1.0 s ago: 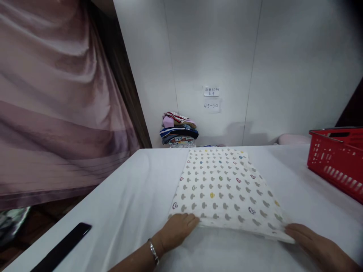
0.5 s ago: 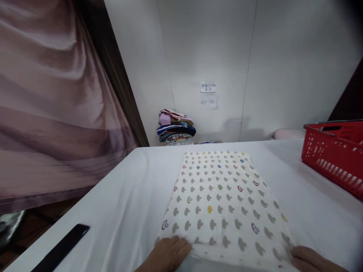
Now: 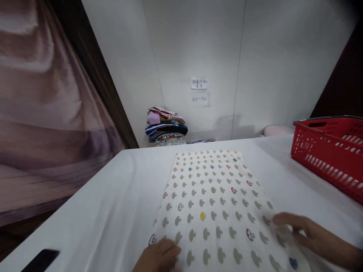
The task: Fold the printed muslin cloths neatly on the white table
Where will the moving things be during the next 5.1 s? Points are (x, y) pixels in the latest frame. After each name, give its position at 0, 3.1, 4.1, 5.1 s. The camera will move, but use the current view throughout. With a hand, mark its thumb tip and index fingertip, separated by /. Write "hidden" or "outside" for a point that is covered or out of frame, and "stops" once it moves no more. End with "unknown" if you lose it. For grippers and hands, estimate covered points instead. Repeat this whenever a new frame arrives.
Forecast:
white mushroom-print muslin cloth: (213, 201) (221, 194) (217, 199) (217, 199)
left hand: (179, 267)/(180, 254) (177, 158)/(176, 160) (187, 168)/(184, 163) (167, 228)/(168, 211)
right hand: (287, 232)/(275, 223) (239, 153)/(240, 154) (231, 158)/(232, 155) (268, 225)/(258, 206)

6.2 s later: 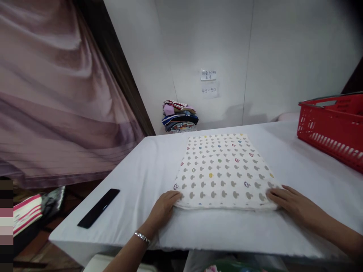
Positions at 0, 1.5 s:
left hand: (168, 205)/(182, 195) (264, 208)/(256, 189)
right hand: (281, 204)/(265, 197) (271, 191)/(260, 186)

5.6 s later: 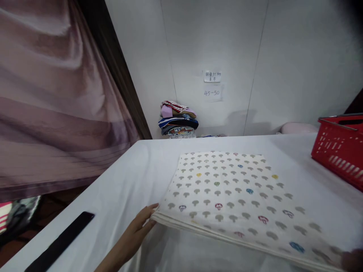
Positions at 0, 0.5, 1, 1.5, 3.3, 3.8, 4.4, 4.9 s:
white mushroom-print muslin cloth: (233, 196) (237, 190) (231, 182) (231, 182) (239, 181) (239, 181) (244, 178) (246, 180)
left hand: (157, 219)/(162, 209) (173, 166)/(175, 169) (181, 159)/(181, 162) (182, 162)/(181, 161) (209, 160)/(206, 164) (194, 167)/(189, 165) (194, 179)/(188, 179) (198, 196)/(194, 201)

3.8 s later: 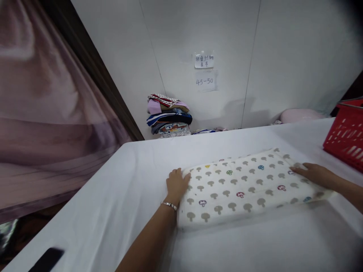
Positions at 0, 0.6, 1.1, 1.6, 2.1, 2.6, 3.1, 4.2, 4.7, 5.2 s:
white mushroom-print muslin cloth: (244, 187) (250, 186) (255, 192) (255, 194) (251, 192) (247, 190) (247, 187) (242, 191) stops
left hand: (189, 174)/(183, 170) (189, 191)/(183, 190) (195, 215)/(190, 221) (189, 200)/(184, 199) (187, 181)/(187, 187) (184, 186)/(185, 193) (184, 184)/(183, 180) (182, 180)/(182, 179) stops

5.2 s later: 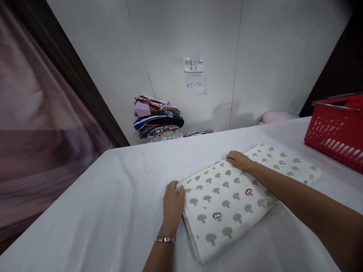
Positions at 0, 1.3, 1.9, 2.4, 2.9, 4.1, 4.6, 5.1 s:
white mushroom-print muslin cloth: (244, 187) (239, 187) (238, 188) (237, 185) (246, 185) (256, 190) (252, 208) (252, 208)
left hand: (180, 187)/(179, 183) (181, 185)/(179, 184) (181, 185)/(180, 184) (182, 185)/(181, 183) (184, 188)/(185, 186) (184, 188)/(181, 183) (177, 203)/(179, 192) (173, 212)/(174, 211)
right hand: (227, 158)/(225, 161) (254, 153)/(256, 147) (255, 150)/(258, 146) (293, 161)/(299, 166) unknown

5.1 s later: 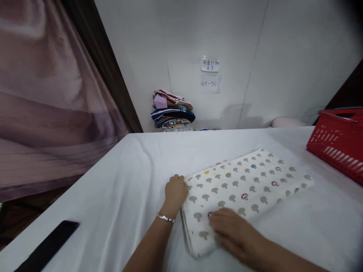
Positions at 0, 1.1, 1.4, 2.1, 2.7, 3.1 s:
left hand: (183, 183)/(184, 183) (213, 172)/(216, 172) (213, 174)/(218, 173) (218, 171)/(217, 173) (216, 166)/(215, 170) (213, 163)/(215, 164)
right hand: (221, 238)/(209, 224) (241, 161)/(239, 161) (241, 160)/(239, 161) (239, 159)/(236, 162) (239, 159)/(239, 164) (239, 159)/(239, 164)

